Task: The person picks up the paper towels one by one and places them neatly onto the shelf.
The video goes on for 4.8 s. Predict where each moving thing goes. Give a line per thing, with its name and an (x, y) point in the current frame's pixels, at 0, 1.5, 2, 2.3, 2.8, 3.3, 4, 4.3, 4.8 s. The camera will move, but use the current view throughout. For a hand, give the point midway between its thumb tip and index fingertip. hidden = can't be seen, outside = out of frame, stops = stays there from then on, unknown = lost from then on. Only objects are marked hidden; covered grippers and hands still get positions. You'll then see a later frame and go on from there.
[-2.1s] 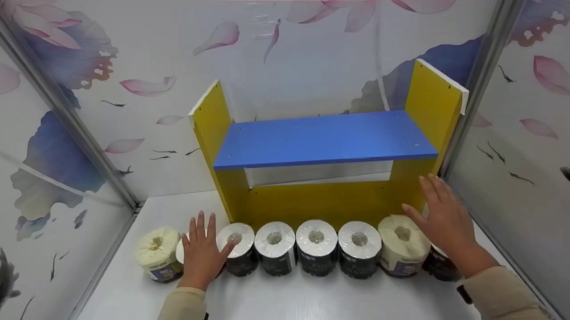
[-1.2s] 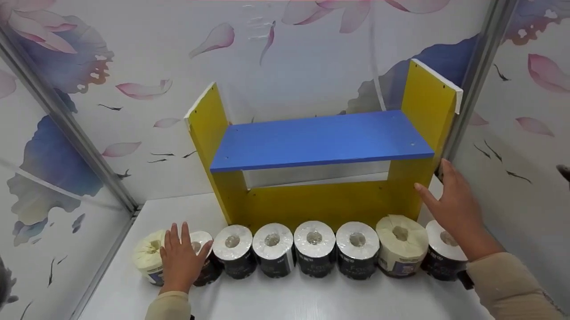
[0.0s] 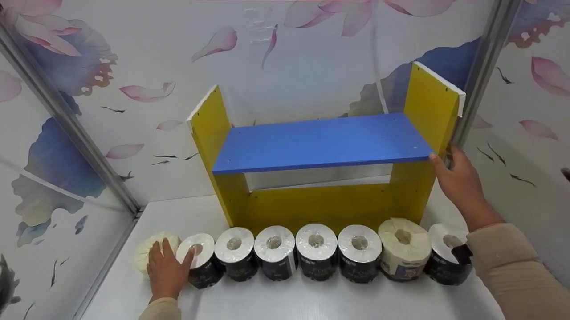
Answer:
left hand: (183, 246) (159, 255) stops

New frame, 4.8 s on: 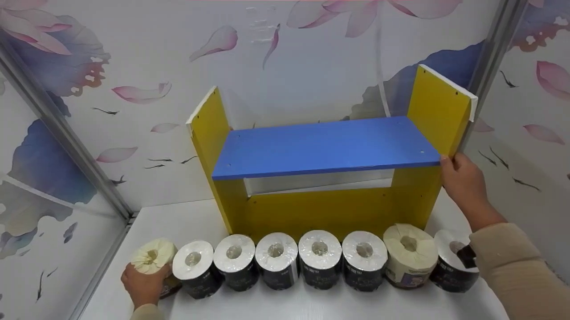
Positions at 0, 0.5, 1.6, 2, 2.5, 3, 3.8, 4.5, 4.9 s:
cream-wrapped paper roll: (157, 266) (155, 267) (144, 266) (139, 264) (136, 256) (142, 244) (151, 230) (157, 219) (160, 214)
left hand: (155, 265) (153, 267) (140, 265) (133, 264) (133, 256) (138, 246) (147, 232) (151, 226) (153, 221)

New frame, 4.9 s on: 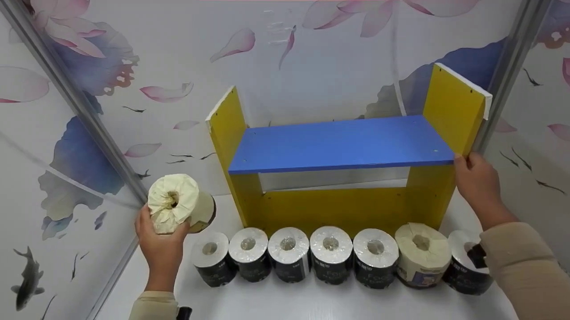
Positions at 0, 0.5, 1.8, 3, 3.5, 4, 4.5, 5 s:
cream-wrapped paper roll: (181, 204) (185, 200) (219, 180) (235, 158) (239, 152) (242, 146) (245, 144) (247, 140)
left hand: (175, 211) (178, 207) (209, 189) (226, 161) (231, 152) (234, 145) (238, 140) (240, 133)

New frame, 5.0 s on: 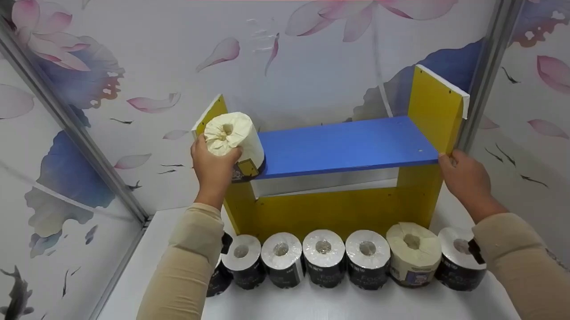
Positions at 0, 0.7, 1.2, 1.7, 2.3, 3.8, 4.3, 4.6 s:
left hand: (227, 141) (230, 137) (234, 135) (234, 134) (237, 132) (237, 130) (237, 138) (240, 147)

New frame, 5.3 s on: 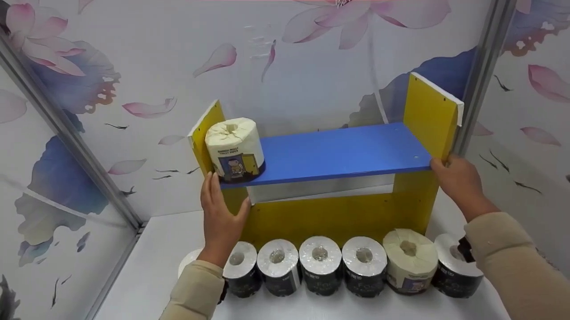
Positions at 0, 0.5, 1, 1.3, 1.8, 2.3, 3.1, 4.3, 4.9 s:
left hand: (238, 186) (230, 201) (219, 217) (215, 224) (209, 236) (204, 246) (194, 259) (200, 267) (201, 269)

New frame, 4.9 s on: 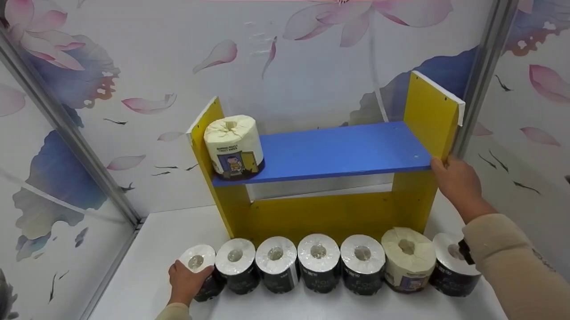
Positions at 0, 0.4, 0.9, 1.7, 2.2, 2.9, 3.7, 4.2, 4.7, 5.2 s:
black-wrapped white paper roll: (201, 272) (201, 272) (201, 273) (201, 272) (200, 272) (195, 270) (191, 259) (188, 255) (187, 249) (190, 243)
left hand: (199, 265) (200, 266) (200, 265) (199, 265) (197, 265) (192, 265) (190, 254) (187, 250) (188, 244) (190, 240)

